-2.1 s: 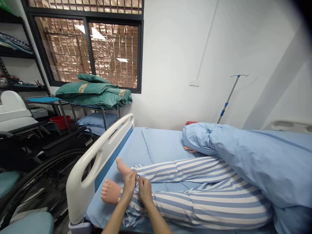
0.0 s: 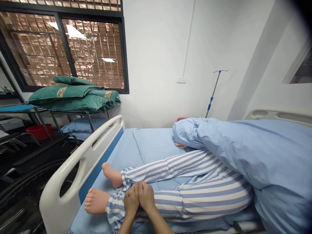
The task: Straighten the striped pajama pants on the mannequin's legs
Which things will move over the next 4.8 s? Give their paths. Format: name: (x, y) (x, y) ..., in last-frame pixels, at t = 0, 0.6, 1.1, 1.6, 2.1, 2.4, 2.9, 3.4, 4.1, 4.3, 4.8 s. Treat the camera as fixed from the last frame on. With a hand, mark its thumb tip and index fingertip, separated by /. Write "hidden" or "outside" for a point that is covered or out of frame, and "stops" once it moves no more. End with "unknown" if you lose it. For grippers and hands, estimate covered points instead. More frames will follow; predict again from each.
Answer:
left hand: (137, 190)/(138, 188) (138, 179)/(141, 187) (143, 185)/(146, 190) (145, 172)/(146, 181) (151, 183)/(153, 188) (150, 173)/(150, 183) (153, 184)/(155, 188) (153, 171)/(155, 180) (156, 179)/(158, 186) (154, 171)/(155, 182) (158, 181)/(161, 186)
right hand: (141, 182)/(139, 191) (146, 183)/(143, 190) (149, 179)/(146, 187) (152, 181)/(149, 190) (153, 178)/(151, 186) (154, 179)/(151, 187) (155, 178)/(153, 186) (159, 178)/(155, 186) (160, 178)/(157, 185) (162, 177)/(159, 185) (162, 176)/(160, 184)

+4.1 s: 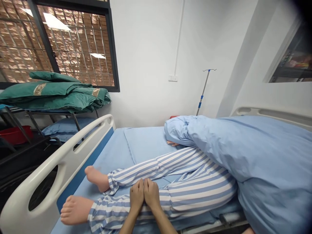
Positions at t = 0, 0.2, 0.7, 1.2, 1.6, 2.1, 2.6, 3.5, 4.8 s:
left hand: (142, 179)/(145, 186) (140, 172)/(141, 182) (145, 181)/(149, 186) (149, 173)/(149, 184) (152, 181)/(156, 186) (154, 174)/(156, 184) (156, 178)/(158, 186) (160, 179)/(163, 185) (163, 176)/(164, 186)
right hand: (147, 178)/(144, 185) (149, 177)/(146, 185) (149, 176)/(147, 184) (153, 176)/(151, 185) (155, 175)/(154, 183) (158, 176)/(156, 184) (159, 175)/(157, 183) (163, 174)/(162, 182) (168, 177)/(167, 183)

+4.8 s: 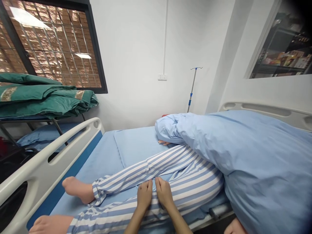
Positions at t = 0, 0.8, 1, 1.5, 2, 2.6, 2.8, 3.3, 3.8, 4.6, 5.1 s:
left hand: (151, 180)/(153, 191) (158, 184)/(158, 195) (158, 179)/(157, 190) (161, 186)/(162, 194) (165, 177)/(164, 188) (168, 185)/(169, 195) (167, 182)/(167, 193) (172, 182)/(172, 192) (172, 176)/(172, 185) (177, 180)/(177, 189) (179, 177)/(180, 185)
right hand: (156, 180)/(155, 187) (161, 177)/(161, 185) (163, 177)/(163, 185) (165, 174)/(165, 183) (169, 176)/(168, 184) (172, 173)/(173, 182) (172, 175)/(172, 183) (174, 174)/(174, 183) (176, 174)/(176, 182) (180, 170)/(180, 178) (181, 170)/(181, 178)

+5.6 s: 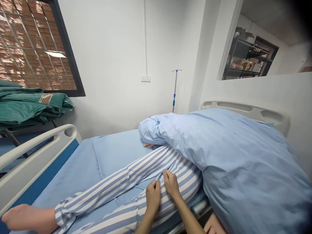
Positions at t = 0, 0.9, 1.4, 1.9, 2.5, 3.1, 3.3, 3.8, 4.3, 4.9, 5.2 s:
blue and white striped pajama pants: (142, 194) (143, 194) (143, 193) (144, 193) (145, 195) (146, 191) (144, 193) (145, 195) (143, 198) (141, 200) (133, 204)
left hand: (158, 181)/(158, 190) (164, 179)/(164, 188) (168, 176)/(170, 184) (170, 175)/(169, 183) (172, 172)/(175, 178) (176, 168)/(178, 176) (176, 171)/(179, 179) (173, 173)/(173, 181) (76, 220)/outside (70, 227)/(75, 228) outside/(68, 231)
right hand: (164, 172)/(165, 180) (167, 170)/(167, 177) (171, 167)/(171, 176) (171, 167)/(172, 175) (175, 163)/(176, 171) (180, 164)/(179, 171) (179, 163)/(179, 171) (180, 162)/(180, 169) (178, 164)/(179, 171) (121, 194)/(124, 204) (30, 228)/outside

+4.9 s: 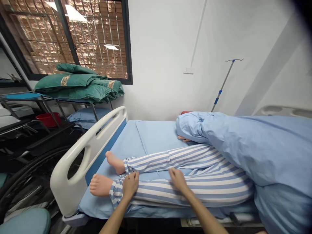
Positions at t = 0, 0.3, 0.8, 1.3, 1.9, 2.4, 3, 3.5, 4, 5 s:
left hand: (138, 174)/(139, 176) (132, 176)/(135, 175) (128, 163)/(128, 173) (131, 172)/(134, 177) (133, 166)/(134, 175) (137, 177)/(138, 176) (142, 172)/(144, 174) (142, 171)/(144, 176) (147, 171)/(149, 176) (150, 172)/(152, 177)
right hand: (171, 168)/(172, 176) (129, 164)/(128, 173) (134, 173)/(132, 180) (133, 169)/(131, 177) (138, 172)/(135, 179) (139, 170)/(138, 178) (144, 170)/(142, 177) (145, 171)/(144, 179) (149, 170)/(147, 177) (152, 167)/(151, 175)

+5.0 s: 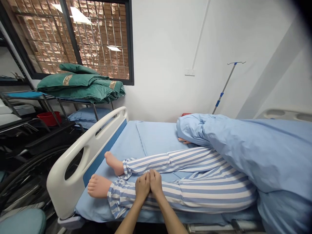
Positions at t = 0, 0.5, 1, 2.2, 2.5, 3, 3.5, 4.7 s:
left hand: (149, 175)/(151, 180) (147, 171)/(149, 179) (151, 173)/(153, 180) (157, 178)/(156, 188) (163, 170)/(164, 179) (165, 173)/(168, 181) (171, 171)/(173, 180) (181, 178)/(182, 184)
right hand: (151, 170)/(150, 178) (151, 172)/(149, 180) (153, 171)/(152, 178) (164, 171)/(165, 179) (167, 171)/(165, 178) (170, 170)/(170, 178) (175, 173)/(172, 180) (185, 176)/(184, 183)

